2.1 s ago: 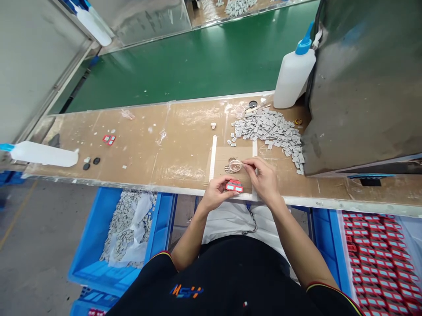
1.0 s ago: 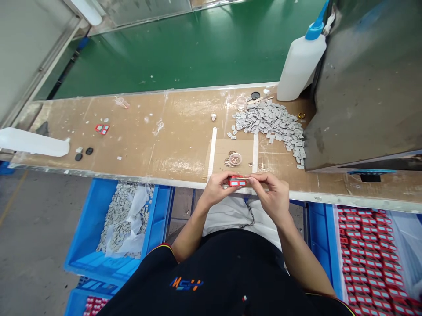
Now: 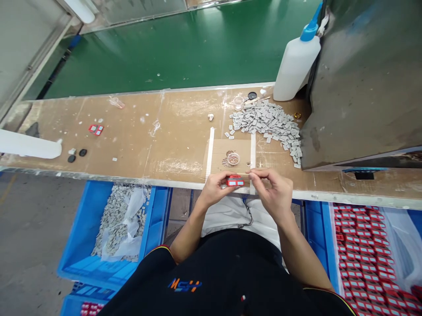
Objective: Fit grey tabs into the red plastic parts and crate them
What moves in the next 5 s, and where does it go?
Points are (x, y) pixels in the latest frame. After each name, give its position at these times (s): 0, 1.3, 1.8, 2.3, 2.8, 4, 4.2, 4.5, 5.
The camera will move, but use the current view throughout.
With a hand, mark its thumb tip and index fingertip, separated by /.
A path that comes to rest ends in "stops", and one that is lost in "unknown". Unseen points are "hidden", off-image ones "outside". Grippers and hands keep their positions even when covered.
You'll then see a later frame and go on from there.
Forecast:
red plastic part: (235, 181) (235, 183) (236, 186) (234, 188) (231, 189) (248, 237) (245, 235) (238, 211) (258, 196)
thin glue applicator stick: (244, 173) (238, 158) stops
small grey tab: hidden hidden (239, 181) (235, 184) (232, 188) hidden hidden hidden hidden
left hand: (239, 187)/(237, 177) (237, 188)/(239, 176) (237, 192)/(238, 181) (238, 194)/(239, 184) (236, 191)/(237, 186) (240, 241)/(240, 242) (238, 241)/(235, 242) (230, 214)/(226, 216) (262, 206)/(265, 193)
right hand: (251, 173)/(249, 178) (273, 143)/(264, 145) (237, 182)/(240, 181) (237, 183)/(240, 189) (235, 191)/(233, 191) (239, 248)/(243, 226) (235, 245)/(240, 225) (228, 218)/(232, 206) (266, 201)/(264, 198)

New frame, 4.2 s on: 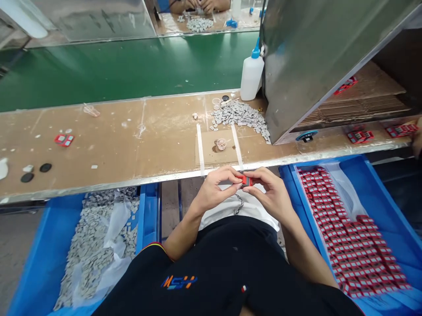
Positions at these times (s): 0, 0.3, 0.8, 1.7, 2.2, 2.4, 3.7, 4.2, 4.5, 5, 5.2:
red plastic part: (247, 181) (237, 169) (248, 161) (269, 168) (362, 139) (361, 134) hidden hidden hidden hidden hidden
red plastic part: hidden hidden hidden hidden hidden hidden (353, 85) (276, 166) (246, 166) (224, 157) (224, 158)
left hand: (242, 186)/(240, 189) (232, 173)/(228, 177) (252, 166)/(253, 158) (273, 172)/(274, 167) (256, 161)/(255, 162) (255, 161)/(253, 163) (247, 159)/(248, 164) (268, 172)/(273, 166) (246, 169)/(247, 165) (233, 162)/(229, 155) (231, 161)/(228, 154)
right hand: (241, 189)/(241, 177) (231, 175)/(232, 168) (255, 162)/(252, 162) (277, 168)/(278, 177) (355, 139)/(353, 143) (350, 133)/(357, 133) (345, 86)/(351, 78) (272, 172)/(274, 163) (244, 172)/(242, 159) (236, 148)/(233, 145) (229, 142)/(227, 137)

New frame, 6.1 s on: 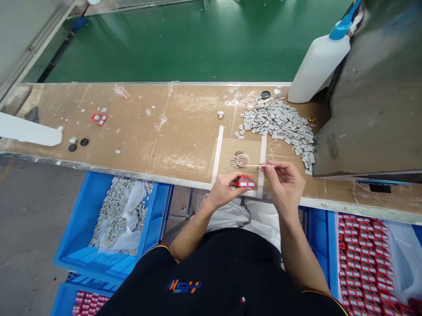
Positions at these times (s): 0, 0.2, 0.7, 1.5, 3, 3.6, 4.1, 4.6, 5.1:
red plastic part: (245, 182) (245, 182) (247, 183) (247, 183) (242, 185) (255, 188) (254, 191) (256, 192) (255, 194)
thin glue applicator stick: (254, 166) (260, 175) (255, 179) (254, 180) (250, 163) stops
small grey tab: hidden hidden hidden hidden hidden hidden (272, 177) (264, 189) (258, 189)
left hand: (252, 189)/(250, 179) (252, 188)/(249, 179) (251, 189)/(250, 179) (250, 188)/(250, 180) (247, 188)/(244, 178) (262, 193)/(255, 176) (259, 200)/(254, 184) (261, 203)/(255, 185) (262, 204)/(255, 189)
right hand: (267, 165)/(267, 164) (268, 178)/(269, 175) (260, 180)/(259, 178) (260, 181)/(255, 182) (288, 159)/(278, 157) (286, 187)/(277, 184) (273, 180)/(268, 176) (267, 187)/(262, 189) (261, 187)/(258, 191)

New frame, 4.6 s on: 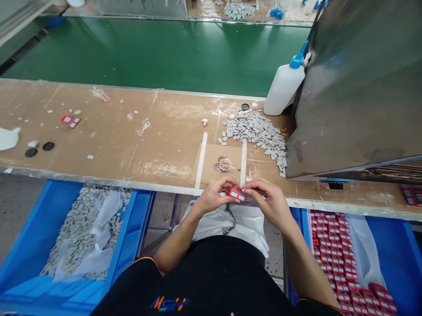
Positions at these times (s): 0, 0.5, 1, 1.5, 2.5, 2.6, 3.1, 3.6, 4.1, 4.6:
left hand: (242, 204)/(237, 187) (242, 204)/(236, 191) (242, 203)/(235, 195) (237, 195)/(237, 187) (238, 193)/(236, 195) (238, 192)/(236, 194) (240, 196)/(242, 184) (239, 195)/(242, 187) (236, 198)/(238, 190) (230, 199)/(231, 186)
right hand: (246, 188)/(242, 191) (241, 189)/(239, 192) (241, 192)/(241, 204) (240, 194)/(240, 185) (242, 196)/(237, 184) (241, 195)/(238, 185) (243, 192)/(240, 190) (240, 192)/(241, 197) (234, 196)/(239, 195) (235, 197)/(239, 194)

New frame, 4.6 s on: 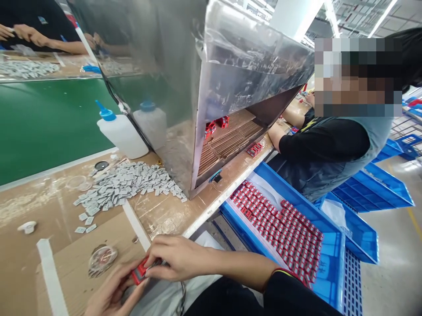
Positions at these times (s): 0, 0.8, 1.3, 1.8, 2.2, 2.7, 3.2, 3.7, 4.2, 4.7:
red plastic part: (140, 271) (137, 268) (136, 274) (140, 271) (223, 213) (252, 152) hidden hidden hidden hidden
red plastic part: hidden hidden hidden hidden hidden hidden (229, 121) (161, 277) (110, 294) (111, 292)
left hand: (143, 285)/(141, 265) (147, 274)/(144, 260) (144, 284)/(144, 261) (147, 283)/(144, 260) (139, 276)/(142, 266) (139, 271)/(140, 265) (142, 268)/(143, 263) (162, 287)/(158, 256) (115, 293)/(111, 282) (118, 297)/(115, 281)
right hand: (143, 281)/(146, 270) (148, 265)/(147, 271) (147, 265)/(152, 273) (148, 268)/(150, 272) (227, 212)/(228, 217) (252, 152)/(250, 152) (225, 123)/(226, 119) (165, 288)/(154, 281) (95, 269)/(96, 253) (106, 254)/(103, 252)

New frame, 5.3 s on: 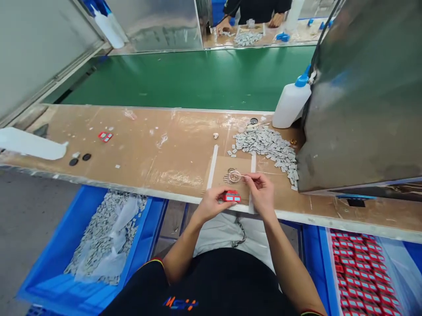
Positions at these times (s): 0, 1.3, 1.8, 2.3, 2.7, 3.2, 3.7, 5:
red plastic part: (232, 197) (233, 198) (234, 198) (232, 196) (232, 196) (232, 197) (249, 205) (243, 208)
thin glue applicator stick: (241, 176) (239, 194) (239, 194) (243, 175) stops
left hand: (238, 203)/(237, 193) (237, 204)/(236, 194) (238, 203)/(237, 195) (237, 203)/(237, 193) (236, 204)/(236, 194) (237, 203)/(236, 195) (253, 214)/(252, 203) (248, 215)/(249, 203)
right hand: (246, 176)/(245, 178) (245, 196)/(242, 198) (244, 195)/(240, 198) (246, 176)/(245, 179) (259, 154)/(253, 151) (257, 159)/(252, 161) (277, 188)/(265, 182) (248, 202)/(250, 207)

